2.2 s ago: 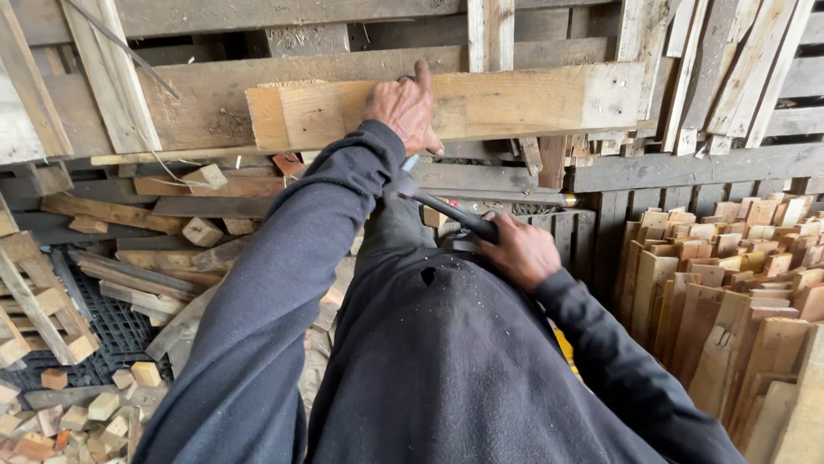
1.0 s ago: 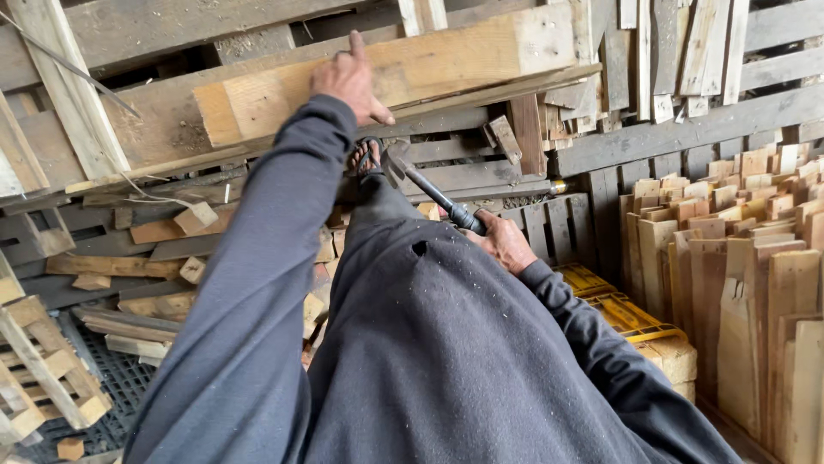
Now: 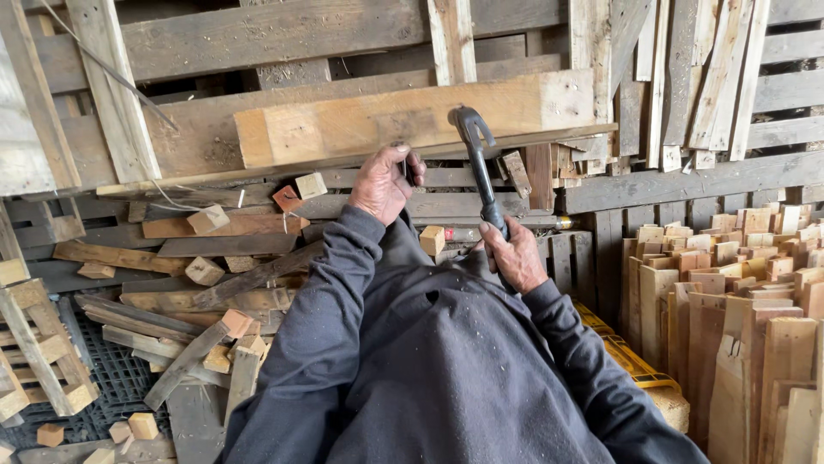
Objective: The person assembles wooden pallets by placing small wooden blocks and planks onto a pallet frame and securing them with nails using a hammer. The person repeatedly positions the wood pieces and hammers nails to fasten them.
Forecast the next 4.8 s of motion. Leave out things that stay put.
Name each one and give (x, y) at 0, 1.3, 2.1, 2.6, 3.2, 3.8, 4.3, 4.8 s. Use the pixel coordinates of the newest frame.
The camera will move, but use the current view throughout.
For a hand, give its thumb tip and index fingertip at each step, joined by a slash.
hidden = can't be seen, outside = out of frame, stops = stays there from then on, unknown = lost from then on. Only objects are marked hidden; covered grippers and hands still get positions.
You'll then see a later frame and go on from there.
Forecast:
claw hammer: (482, 178) (710, 174) (624, 54) (537, 108) (510, 138) (485, 166) (464, 151) (497, 84)
bunch of nails: (407, 165) hidden hidden hidden hidden (398, 110) (417, 113) hidden
left hand: (400, 149)/(406, 157) (401, 82)/(405, 87) (387, 65)/(385, 70) (387, 63)/(391, 52) (369, 57)/(372, 66) (413, 104)/(410, 103) (425, 114)/(422, 112) (416, 154)/(392, 108)
right hand: (482, 226)/(484, 233) (544, 210)/(536, 207) (601, 159)/(587, 174) (536, 197)/(529, 207) (505, 197)/(506, 201) (486, 212)/(494, 222) (480, 203)/(484, 208) (507, 149)/(516, 168)

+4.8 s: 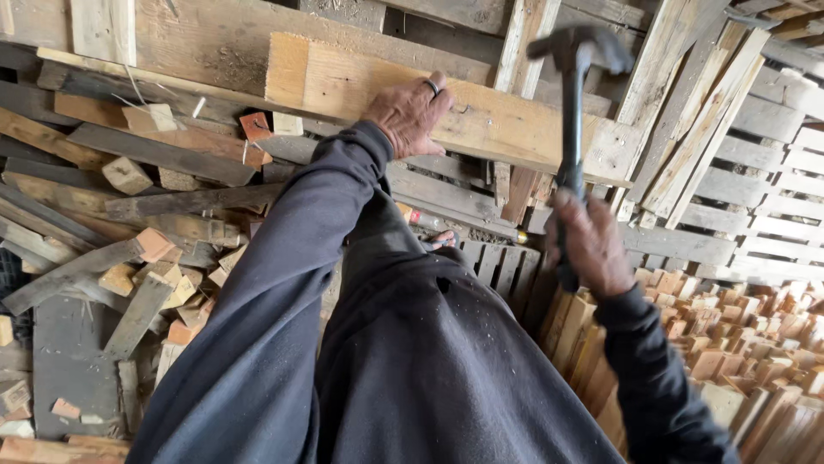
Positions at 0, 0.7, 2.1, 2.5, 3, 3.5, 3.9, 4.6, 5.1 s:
claw hammer: (572, 129) (551, 145) (717, 223) (606, 40) outside stops
light wooden plank with blocks: (457, 116) (457, 116) (457, 116) (457, 116) (457, 116) (462, 102) (460, 86) (459, 91) (455, 91)
left hand: (443, 150)/(438, 95) (445, 102)/(433, 67) (399, 48)/(398, 28) (386, 53)/(390, 52) (286, 79)/(282, 78) (282, 73)/(272, 70) (285, 55)/(278, 52) (281, 84)/(288, 39) (296, 87)/(289, 43)
right hand: (559, 195)/(551, 209) (536, 205)/(526, 214) (598, 194)/(578, 200) (555, 128)/(550, 139) (451, 103)/(458, 69) (370, 128)/(373, 82) (349, 107)/(347, 79) (362, 100)/(341, 85) (356, 111)/(338, 81)

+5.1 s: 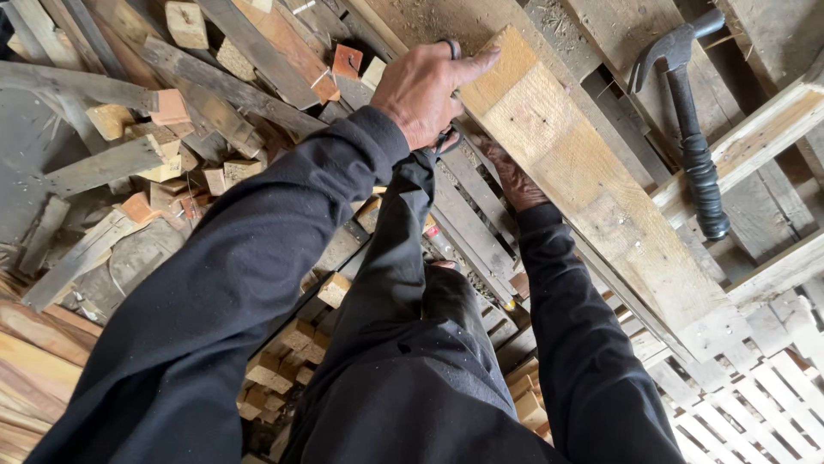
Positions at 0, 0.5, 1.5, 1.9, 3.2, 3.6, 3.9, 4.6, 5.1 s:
claw hammer: (689, 129) (689, 129) (689, 129) (689, 129) (689, 129) (679, 112) (757, 99) (565, 205) (564, 205)
light wooden plank with blocks: (596, 191) (600, 191) (599, 183) (600, 182) (617, 201) stops
bunch of nails: hidden hidden hidden hidden (413, 127) (464, 107) (467, 76) (482, 67) (493, 104)
left hand: (460, 92)/(491, 51) (463, 89)/(495, 59) (488, 66)/(478, 47) (493, 56)/(490, 36) (404, 110)/(417, 95) (444, 86)/(455, 90) (491, 78)/(486, 80) (501, 65)/(490, 71) (501, 96)/(512, 89)
right hand: (486, 142)/(494, 107) (477, 136)/(500, 113) (493, 135)/(488, 116) (488, 129)/(499, 107) (639, 194)/(665, 165) (678, 184)/(710, 176) (743, 177)/(743, 183) (538, 282)/(541, 275) (538, 274)/(543, 274)

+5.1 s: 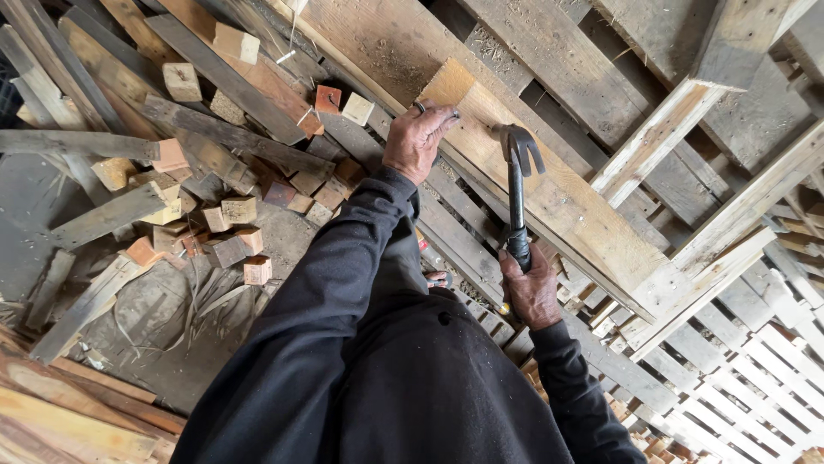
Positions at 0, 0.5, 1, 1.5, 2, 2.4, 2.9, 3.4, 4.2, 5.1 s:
claw hammer: (516, 196) (498, 180) (758, 302) (805, 298) (819, 276) (625, 130) (532, 171) (540, 192) (594, 123) (547, 119)
bunch of nails: (444, 120) (455, 118) hidden hidden hidden hidden hidden (444, 82) hidden hidden
left hand: (449, 113)/(458, 107) (457, 118)/(465, 108) (408, 20)/(419, 15) (404, 33)/(410, 36) (412, 42)/(385, 39) (391, 29)/(397, 28) (420, 36)/(419, 28) (459, 75)/(459, 74) (440, 60)/(445, 61) (387, 35)/(385, 35)
right hand: (502, 255)/(508, 256) (503, 244)/(506, 247) (627, 287)/(595, 248) (669, 268)/(646, 244) (784, 290)/(756, 216) (557, 228)/(555, 223) (526, 245)/(522, 243) (519, 253)/(520, 249) (571, 223)/(553, 222) (559, 189)/(544, 207)

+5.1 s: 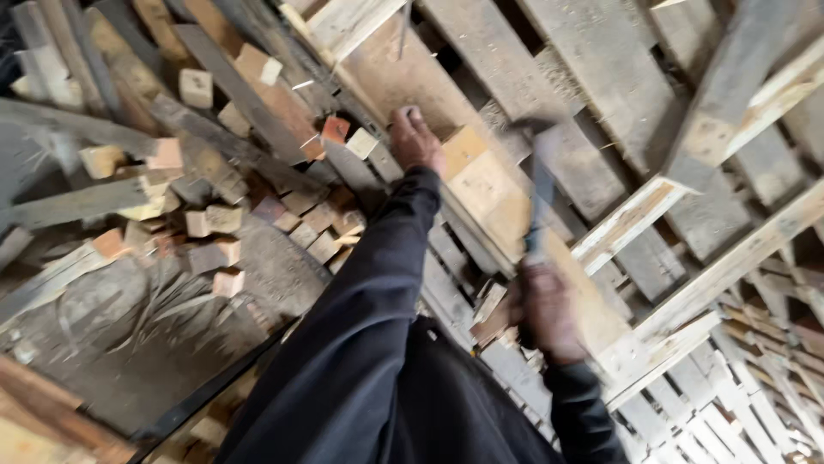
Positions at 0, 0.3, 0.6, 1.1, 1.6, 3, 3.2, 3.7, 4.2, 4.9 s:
claw hammer: (538, 200) (712, 305) (550, 213) (560, 220) (679, 284) (574, 128) stops
light wooden plank with blocks: (528, 245) (528, 245) (528, 245) (539, 251) (514, 189) outside stops
stamped chipboard block: hidden hidden hidden outside outside outside outside outside (508, 207) (506, 223)
chipboard block: hidden hidden hidden outside outside outside outside (704, 104) (574, 251) (541, 256)
left hand: (410, 102)/(408, 101) (410, 102)/(411, 103) (411, 109)/(414, 114) (496, 160)/(481, 181) (537, 179)/(503, 152) outside outside (660, 3)/outside (503, 219)/(500, 183) (495, 233)/(489, 182)
right hand: (542, 260)/(526, 273) (618, 286)/(593, 266) (531, 276)/(523, 281) (554, 260)/(546, 277) (657, 312)/(641, 316) (607, 124)/(640, 95) (627, 46)/outside (697, 129)/(690, 133) (521, 288)/(561, 253) (495, 286)/(537, 240)

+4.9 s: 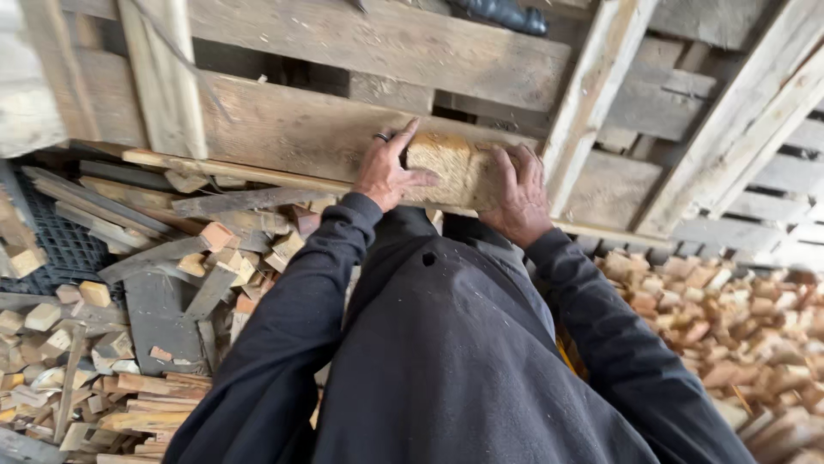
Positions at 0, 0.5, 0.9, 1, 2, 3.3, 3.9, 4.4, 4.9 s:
stamped chipboard block: (440, 168) (436, 162) (436, 162) (436, 162) (436, 162) (436, 162) (508, 200) (494, 168) (503, 190)
chipboard block: (496, 178) (486, 165) (491, 164) (491, 162) (482, 159) (486, 182) (617, 200) stops
chipboard block: hidden outside outside outside (340, 125) (374, 158) (371, 176) stops
left hand: (440, 179)/(412, 114) outside outside outside (350, 166)/(308, 100) (409, 209)/(412, 113) (504, 207)/(486, 143) (503, 193)/(456, 132) (450, 168)/(527, 165)
right hand: (481, 213)/(495, 148) (462, 184)/(497, 136) (461, 186)/(494, 142) (460, 186)/(493, 141) (456, 154)/(491, 116) (472, 219)/(491, 137) (590, 224)/(652, 176) (584, 215)/(650, 172) (575, 216)/(640, 175)

